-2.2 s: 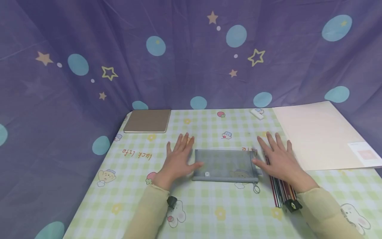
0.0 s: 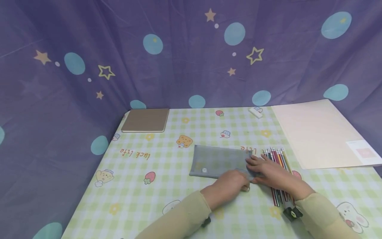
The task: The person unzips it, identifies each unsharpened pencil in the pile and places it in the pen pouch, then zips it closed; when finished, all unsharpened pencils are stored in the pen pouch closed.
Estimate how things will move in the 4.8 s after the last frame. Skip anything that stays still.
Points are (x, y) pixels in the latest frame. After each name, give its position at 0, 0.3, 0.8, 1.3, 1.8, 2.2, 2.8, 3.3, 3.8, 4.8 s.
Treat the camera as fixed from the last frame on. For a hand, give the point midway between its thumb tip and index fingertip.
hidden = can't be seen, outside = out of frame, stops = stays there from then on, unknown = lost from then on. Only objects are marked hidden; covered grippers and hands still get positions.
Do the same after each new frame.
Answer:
left hand: (245, 190) (243, 190) (240, 189) (233, 187) (201, 185) (187, 185) (184, 184) (183, 185) (188, 181) (194, 177)

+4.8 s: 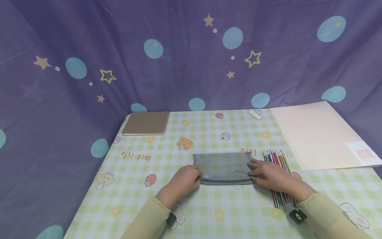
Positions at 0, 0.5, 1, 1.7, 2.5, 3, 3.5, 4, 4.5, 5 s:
gray mesh zipper pen pouch: (223, 168) (220, 164) (219, 162) (217, 158) stops
yellow unsharpened pencil: (290, 173) (290, 173) (290, 173) (290, 173) (293, 177) (294, 177) (296, 171) (294, 161) (273, 153) (249, 154)
left hand: (194, 179) (197, 182) (198, 181) (200, 179) stops
right hand: (246, 177) (243, 164) (249, 155) (285, 157) (290, 176) (289, 178) (291, 177) (290, 161) (266, 154) (243, 157)

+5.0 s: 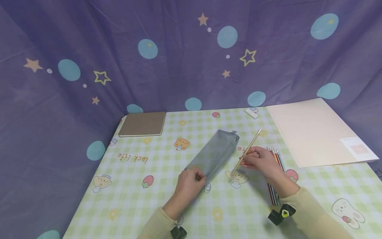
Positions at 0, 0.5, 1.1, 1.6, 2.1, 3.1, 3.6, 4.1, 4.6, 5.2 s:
yellow unsharpened pencil: (245, 153) (230, 154) (225, 158) (222, 157) (220, 156) (202, 151) stops
right hand: (240, 156) (224, 157) (218, 160) (215, 161) (215, 160) (238, 162) (263, 159) (275, 165) (278, 168) (280, 169)

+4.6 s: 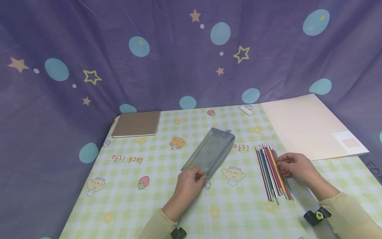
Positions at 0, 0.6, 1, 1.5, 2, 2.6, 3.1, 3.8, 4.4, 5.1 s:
red striped unsharpened pencil: (282, 174) (282, 173) (282, 173) (284, 170) (274, 153) (245, 149) (230, 151) (220, 156) (213, 155) (198, 153)
green striped sharpened pencil: (285, 177) (287, 178) (298, 170) (314, 172) stops
right hand: (273, 164) (275, 166) (277, 170) (278, 167) (269, 149) (244, 147) (227, 150) (213, 158) (211, 156) (221, 157)

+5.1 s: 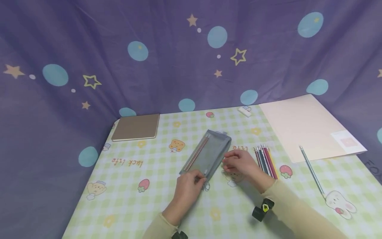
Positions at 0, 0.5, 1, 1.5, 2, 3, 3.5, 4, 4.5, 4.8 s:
red striped unsharpened pencil: hidden hidden hidden (271, 171) (271, 171) (269, 169) (270, 166) (268, 153) (247, 153) (234, 156)
orange-yellow sharpened pencil: (275, 173) (275, 173) (275, 173) (275, 173) (279, 178) (285, 182) (289, 185) (285, 177) stops
dark red striped sharpened pencil: hidden hidden hidden hidden hidden (279, 183) (279, 182) (276, 175) stops
right hand: (220, 158) (242, 159) (260, 158) (264, 162) (265, 165) (266, 167) (267, 166) (263, 150) (242, 152) (229, 155)

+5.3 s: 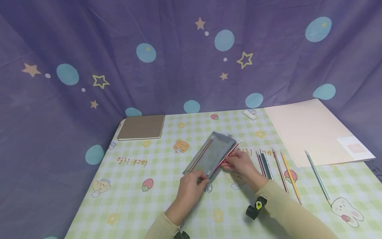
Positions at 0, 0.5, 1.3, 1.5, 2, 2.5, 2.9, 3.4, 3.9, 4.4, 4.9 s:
red striped unsharpened pencil: (226, 158) (220, 160) (214, 158) (204, 156) stops
dark green sharpened pencil: (269, 172) (269, 172) (269, 172) (269, 172) (269, 172) (269, 172) (269, 172) (269, 172) (274, 181) (282, 188) (283, 188)
right hand: (221, 158) (213, 160) (212, 159) (212, 159) (218, 160) (240, 162) (255, 163) (262, 169) (261, 171) (259, 172) (260, 174)

